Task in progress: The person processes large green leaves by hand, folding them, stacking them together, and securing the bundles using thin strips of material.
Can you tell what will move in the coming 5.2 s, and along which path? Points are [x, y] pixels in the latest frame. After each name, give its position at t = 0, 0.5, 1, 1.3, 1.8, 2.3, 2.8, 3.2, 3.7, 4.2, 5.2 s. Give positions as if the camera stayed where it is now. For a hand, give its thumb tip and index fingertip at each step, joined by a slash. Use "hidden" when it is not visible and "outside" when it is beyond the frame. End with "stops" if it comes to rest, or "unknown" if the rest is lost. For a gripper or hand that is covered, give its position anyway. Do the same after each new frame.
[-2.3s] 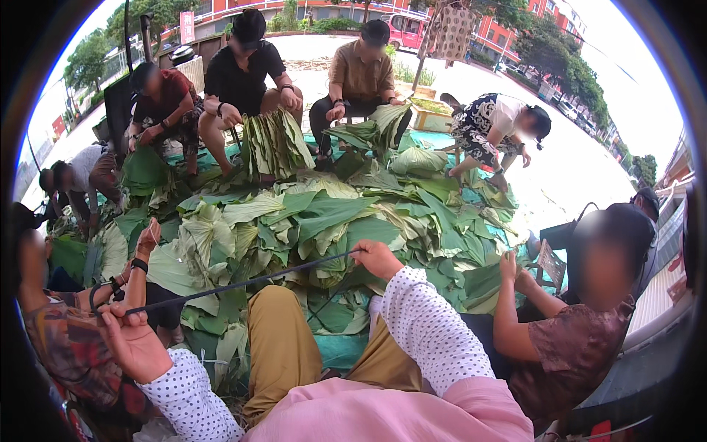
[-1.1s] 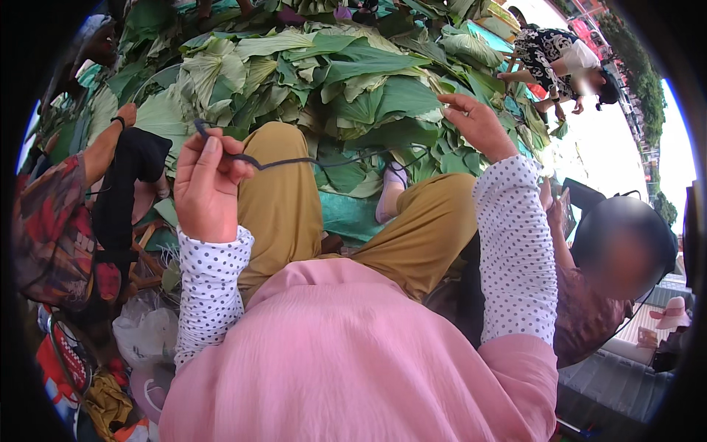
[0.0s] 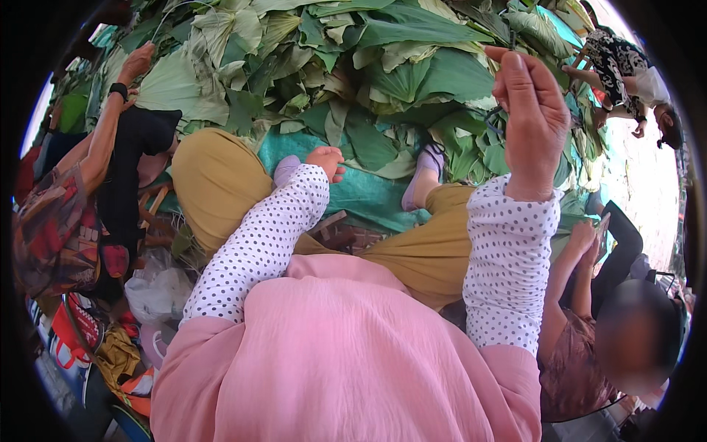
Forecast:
dark cord: [494, 116] [472, 72] [479, 83] [466, 92] [437, 72] [462, 103] [486, 130] [483, 138] [491, 125] [489, 136] [449, 73]
small folded lotus leaf: [376, 149] [376, 149] [378, 156] [361, 148] [365, 182] [351, 151] [321, 88] [358, 87] [367, 69] [362, 75] [376, 93]
left hand: [340, 152]/[339, 150] [373, 165]/[377, 146] [369, 158]/[372, 151] [400, 157]/[395, 151] [339, 164]/[329, 168] [341, 149]/[340, 151] [325, 28]/[321, 23] [352, 34]/[353, 25] outside [354, 33]/[368, 11] [363, 67]/[382, 48]
right hand: [517, 62]/[501, 53] [503, 67]/[490, 61] [522, 78]/[509, 74] [510, 72]/[501, 66] [475, 61]/[464, 57] [371, 97]/[381, 91] [413, 45]/[421, 41] [401, 40]/[409, 30] [411, 31]/[420, 22] [403, 42]/[411, 32] [410, 58]/[412, 46]

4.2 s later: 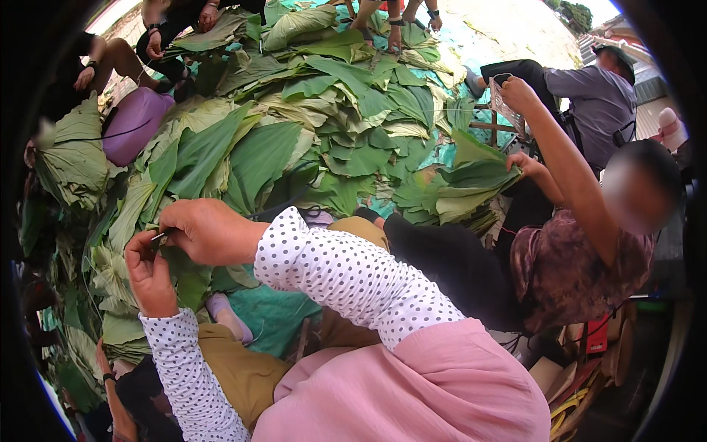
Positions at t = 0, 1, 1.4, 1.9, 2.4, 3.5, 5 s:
dark cord: [293, 210] [212, 224] [177, 231] [240, 211] [194, 202] hidden hidden
small folded lotus leaf: [188, 276] [205, 275] [187, 246] [197, 216] [201, 255] [196, 267] [197, 271]
left hand: [160, 250]/[148, 230] [188, 259]/[184, 234] [179, 243]/[174, 236] [170, 251]/[169, 241] [189, 258]/[165, 226] [164, 236]/[167, 231] [176, 238]/[172, 228]
right hand: [175, 239]/[170, 229] [188, 245]/[178, 240] [185, 231]/[176, 226] [211, 158]/[210, 156] [192, 211]/[193, 206] [183, 240]/[186, 232] [187, 235]/[193, 229]

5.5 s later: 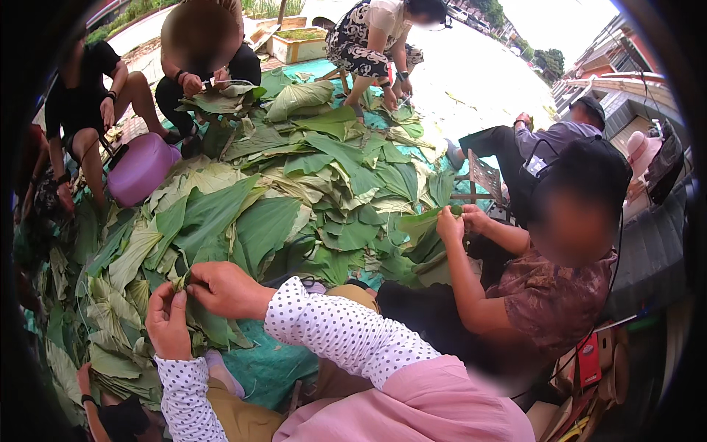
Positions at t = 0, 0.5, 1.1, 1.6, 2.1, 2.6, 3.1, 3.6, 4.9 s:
dark cord: hidden hidden hidden hidden hidden [195, 311] [192, 324] [193, 348] [208, 261]
small folded lotus leaf: [212, 320] [212, 323] [220, 320] [216, 321] [213, 326] [244, 335] [303, 308] [304, 311] [273, 326]
left hand: [179, 292]/[174, 281] [180, 294]/[174, 281] [171, 289]/[170, 282] [168, 289]/[171, 286] [179, 290]/[180, 290] [125, 315]/[129, 310] [85, 373]/[86, 361] [85, 378]/[87, 370] [205, 259]/[206, 241]
right hand: [196, 286]/[199, 281] [196, 286]/[199, 280] [190, 287]/[189, 281] [189, 286]/[190, 279] [184, 291]/[199, 282] [235, 305]/[249, 302] [303, 278]/[315, 277] [309, 283]/[322, 280] [213, 262]/[211, 258]

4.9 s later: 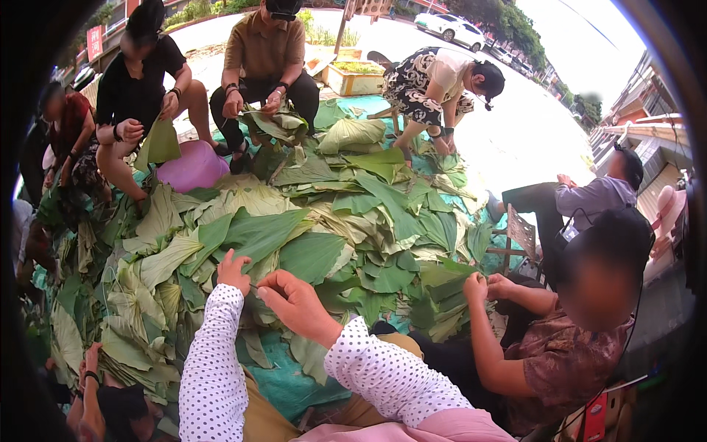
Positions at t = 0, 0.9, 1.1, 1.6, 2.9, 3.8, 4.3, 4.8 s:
dark cord: [256, 287] hidden hidden [258, 299] hidden hidden [256, 307] hidden
large folded lotus leaf: [263, 233] [253, 229] [268, 237] [244, 290] [262, 365] [217, 310] [226, 311] [232, 356]
left hand: [242, 277]/[247, 260] [244, 267]/[238, 251] [240, 250]/[236, 243] [240, 312]/[241, 304] [241, 345]/[243, 331] [200, 330]/[193, 305] [192, 309]/[189, 295] [210, 310]/[212, 297]
right hand: [262, 290]/[260, 285] [255, 290]/[252, 287] [270, 272]/[266, 267] [258, 267]/[257, 268] [245, 303]/[245, 301] [244, 290]/[244, 293] [264, 259]/[259, 265] [232, 302]/[238, 304]

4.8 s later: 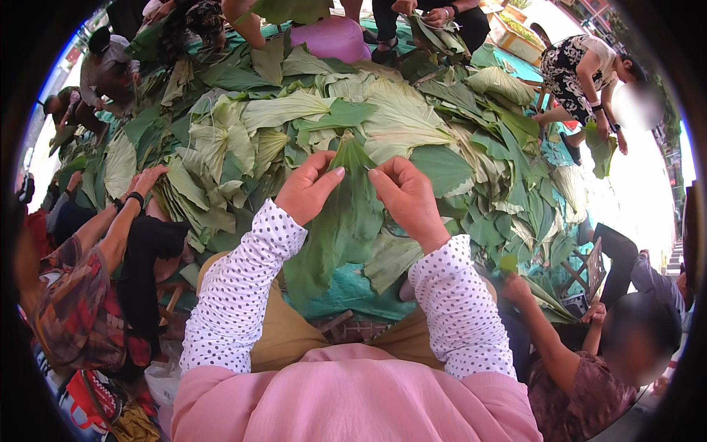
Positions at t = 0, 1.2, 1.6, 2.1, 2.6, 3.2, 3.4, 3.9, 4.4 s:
dark cord: hidden hidden hidden hidden hidden hidden [356, 185] [335, 185] [289, 217]
large folded lotus leaf: [337, 227] [364, 219] [363, 207] [370, 210] [353, 227] [351, 215] [351, 225] [377, 241] [382, 249]
left hand: [340, 168]/[345, 157] [365, 184]/[365, 172] [361, 189]/[359, 176] [367, 192]/[363, 182] [366, 176]/[367, 172] [356, 184]/[353, 182] [342, 174]/[342, 174] [260, 132]/[274, 131] [168, 169]/[178, 164]
right hand: [373, 170]/[376, 176] [385, 174]/[390, 183] [381, 171]/[386, 180] [384, 173]/[387, 179] [380, 173]/[381, 178] [357, 196]/[364, 157] [359, 199]/[363, 173] [411, 230]/[407, 214] [437, 252]/[435, 241]

